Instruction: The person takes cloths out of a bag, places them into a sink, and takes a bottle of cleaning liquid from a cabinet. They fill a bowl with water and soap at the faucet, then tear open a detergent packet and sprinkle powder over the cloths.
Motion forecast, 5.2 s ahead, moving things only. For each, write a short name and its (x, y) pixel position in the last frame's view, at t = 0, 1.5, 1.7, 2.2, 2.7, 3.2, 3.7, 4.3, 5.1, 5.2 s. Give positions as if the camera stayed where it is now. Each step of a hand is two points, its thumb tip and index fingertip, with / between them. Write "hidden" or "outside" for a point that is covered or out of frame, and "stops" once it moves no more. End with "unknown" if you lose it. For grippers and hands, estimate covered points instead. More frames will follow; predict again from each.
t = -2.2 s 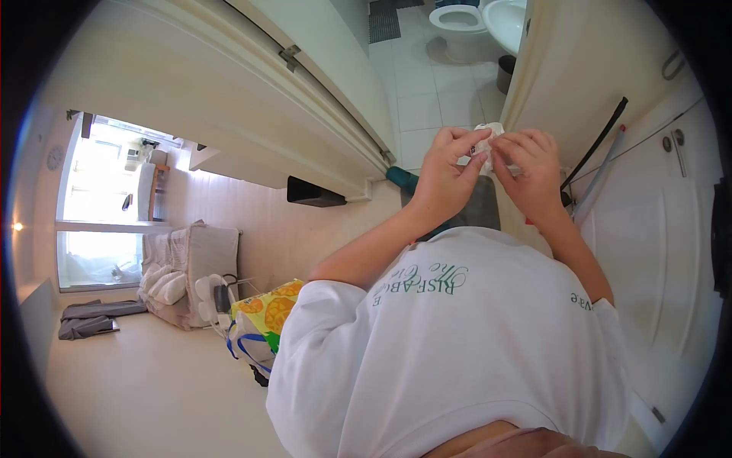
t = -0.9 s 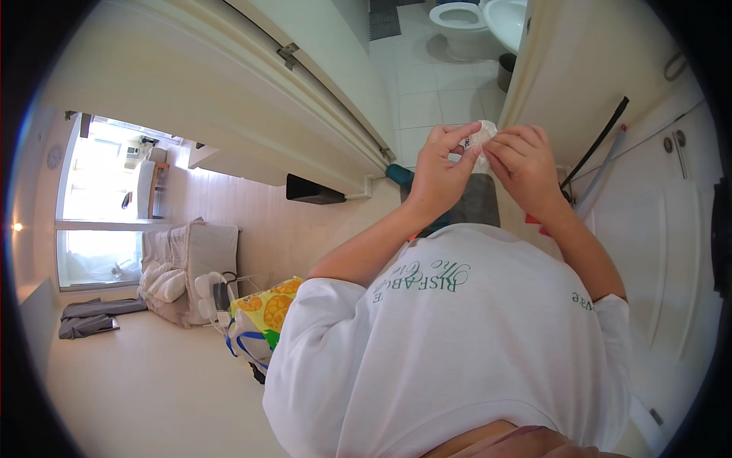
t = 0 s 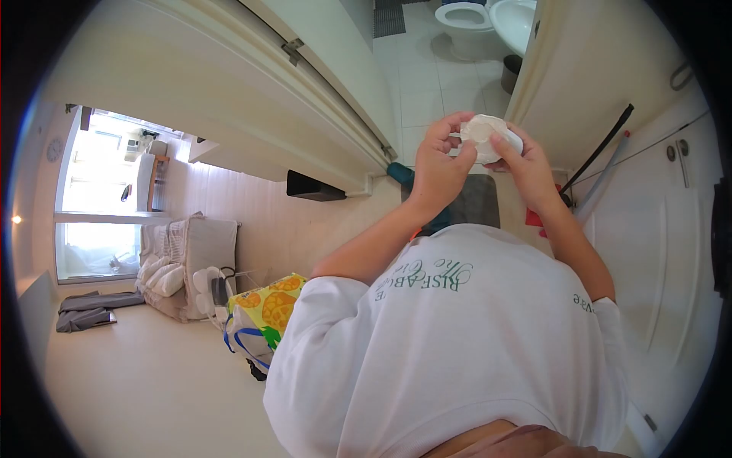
crumpled white wrapper: (486, 139) (513, 175) (515, 171) (514, 177) (512, 165) (514, 161) (516, 163) (520, 155) (508, 163) (508, 162)
left hand: (471, 142)/(466, 115) (495, 198)/(497, 192) (496, 198)/(500, 190) (500, 182)/(502, 173) (496, 175)/(497, 171) (496, 179)/(500, 173) (494, 181)/(503, 167) (488, 157)/(479, 152) (507, 165)/(507, 137) (511, 164)/(510, 139)
right hand: (496, 133)/(486, 123) (503, 160)/(505, 182) (505, 162)/(505, 181) (520, 155)/(507, 166) (521, 152)/(510, 144) (522, 151)/(512, 142) (519, 155)/(511, 145) (541, 145)/(526, 134) (525, 147)/(509, 137) (525, 146)/(509, 137)

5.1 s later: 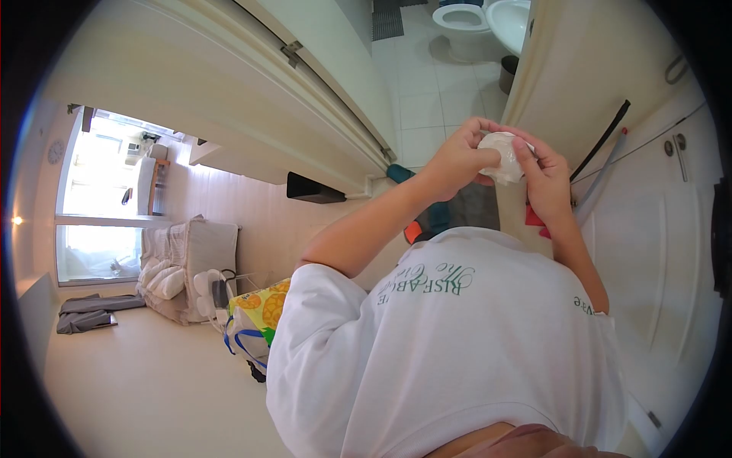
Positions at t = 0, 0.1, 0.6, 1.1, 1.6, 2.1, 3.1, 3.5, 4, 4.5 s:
crumpled white wrapper: (503, 157) (503, 156) (508, 150) (502, 139) (499, 135) (495, 142) (490, 136) (487, 141) (490, 150) (480, 147)
left hand: (502, 158)/(502, 132) (506, 157)/(505, 134) (508, 148)/(500, 138) (497, 140)/(486, 134) (490, 136)/(477, 133) (486, 132)/(485, 120) (478, 126)/(479, 129) (467, 127)/(467, 135) (472, 133)/(471, 136) (474, 132)/(476, 140)
right hand: (519, 140)/(504, 131) (519, 139)/(504, 131) (520, 139)/(511, 126) (513, 140)/(509, 127) (507, 136)/(513, 122) (510, 136)/(511, 132) (500, 138)/(507, 132) (504, 129)/(499, 128) (501, 125)/(495, 134) (493, 140)/(503, 130)

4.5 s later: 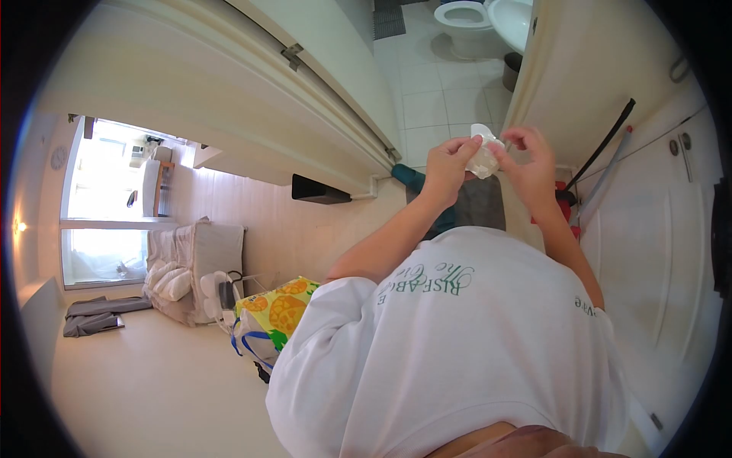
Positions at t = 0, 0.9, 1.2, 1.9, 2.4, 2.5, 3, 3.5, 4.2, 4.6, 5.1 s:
crumpled white wrapper: (484, 152) (477, 156) (473, 156) (480, 151) (452, 149) (440, 143) (391, 85) (391, 42) (547, 34) hidden hidden
left hand: (478, 136)/(480, 144) (471, 141)/(471, 148) (463, 142)/(465, 150) (473, 140)/(470, 141) (450, 131)/(455, 136) (443, 127)/(445, 131) (380, 70)/(390, 73) (375, 29)/(384, 33) (388, 55)/(387, 70) (377, 200)/(376, 209) (375, 160)/(374, 174)
right hand: (497, 145)/(507, 134) (492, 146)/(493, 148) (496, 138)/(492, 139) (495, 144)/(496, 145) (470, 136)/(469, 141) (458, 124)/(457, 130) (401, 78)/(408, 79) (399, 35)/(400, 38) (523, 21)/(521, 21) (485, 20)/(486, 22) (453, 33)/(455, 33)

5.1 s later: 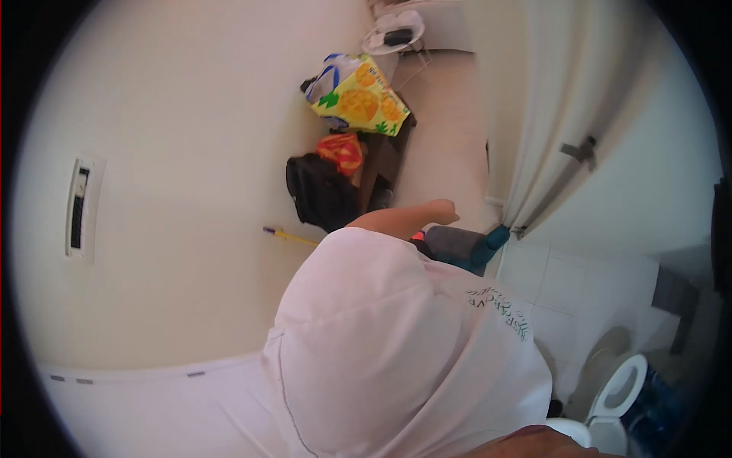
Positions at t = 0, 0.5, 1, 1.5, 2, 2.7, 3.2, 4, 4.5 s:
black backpack: (320, 192) (320, 192) (320, 192) (320, 192) (311, 199) (325, 210) (331, 213) (328, 217) (331, 212)
left hand: (457, 221)/(449, 215) (372, 185)/(373, 189) (380, 77)/(379, 65) (310, 143)/(291, 148) (275, 195)/(277, 203) (276, 205)/(274, 211) (306, 198)/(304, 204) (307, 197)/(307, 211) (314, 215)/(308, 221)
right hand: (582, 373)/(582, 375) (475, 199)/(479, 207) (391, 70)/(381, 76) (344, 88)/(347, 99) (295, 178)/(293, 180) (325, 216)/(326, 219) (317, 198)/(320, 205) (314, 210)/(315, 215) (318, 197)/(320, 200)

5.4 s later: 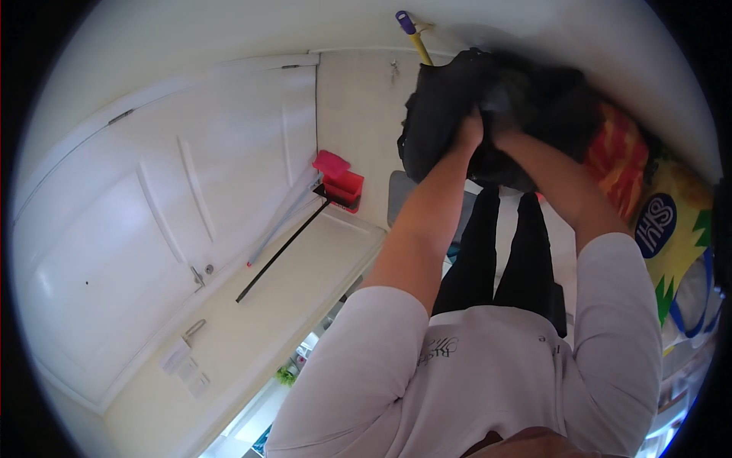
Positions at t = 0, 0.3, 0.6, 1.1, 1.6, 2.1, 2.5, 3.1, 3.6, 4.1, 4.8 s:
black backpack: (498, 118) (495, 117) (497, 122) (495, 123) (502, 127) (502, 129) (502, 129) (499, 129) (504, 127) (508, 130) (500, 130)
white bottle with red cap: hidden hidden hidden hidden (556, 170) (592, 274) (590, 275) (582, 239) hidden hidden hidden
left hand: (482, 102)/(471, 100) (481, 170)/(464, 153) (482, 177)/(472, 159) (489, 191)/(474, 163) (502, 180)/(485, 164) (582, 286)/(599, 245) (577, 321)/(588, 271) (555, 180)/(526, 141) (548, 162)/(537, 151) (560, 202)/(547, 200) (557, 167)/(551, 166)
right hand: (486, 117)/(486, 113) (488, 128)/(494, 126) (481, 131)/(478, 119) (479, 160)/(463, 141) (576, 197)/(586, 177) (589, 274)/(607, 261) (557, 265)/(574, 233) (572, 240)/(589, 233) (607, 212)/(616, 218) (607, 164)/(603, 152) (590, 133)/(594, 132)

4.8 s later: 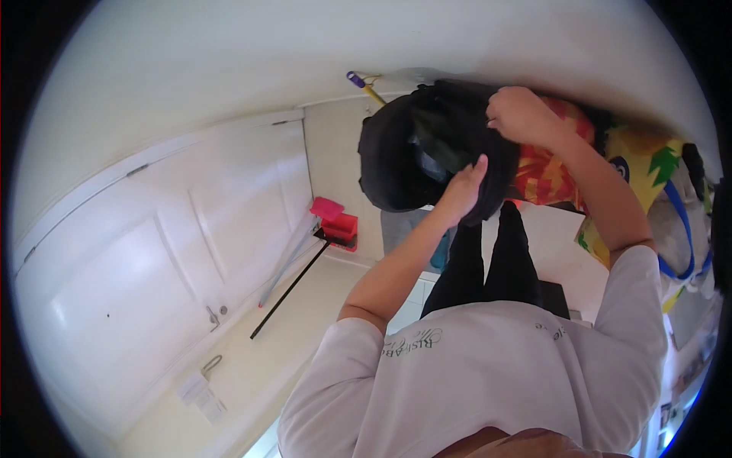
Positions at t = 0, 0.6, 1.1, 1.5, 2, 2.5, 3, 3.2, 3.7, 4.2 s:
black backpack: (437, 149) (447, 146) (445, 153) (440, 145) (440, 150) (440, 147) (436, 152) (428, 148) (429, 146) (490, 148)
bunch of yellow and green cloths: hidden hidden (465, 165) (521, 175) (604, 197) (487, 215) (500, 238) (488, 226) (488, 222) (524, 262)
left hand: (478, 164)/(481, 166) (453, 117)/(455, 127) (400, 155)/(395, 138) (457, 148)/(448, 129) (454, 148)/(442, 126) (456, 152)/(446, 129) (389, 131)/(379, 114) (369, 120)/(362, 102) (363, 147)/(315, 143) (524, 176)/(507, 146)
right hand: (498, 127)/(503, 125) (472, 214)/(473, 191) (528, 203)/(542, 200) (468, 152)/(468, 148) (622, 218)/(623, 190) (502, 216)/(493, 170) (519, 239)/(516, 214) (510, 229)/(505, 204) (509, 226)/(503, 202) (528, 278)/(543, 248)

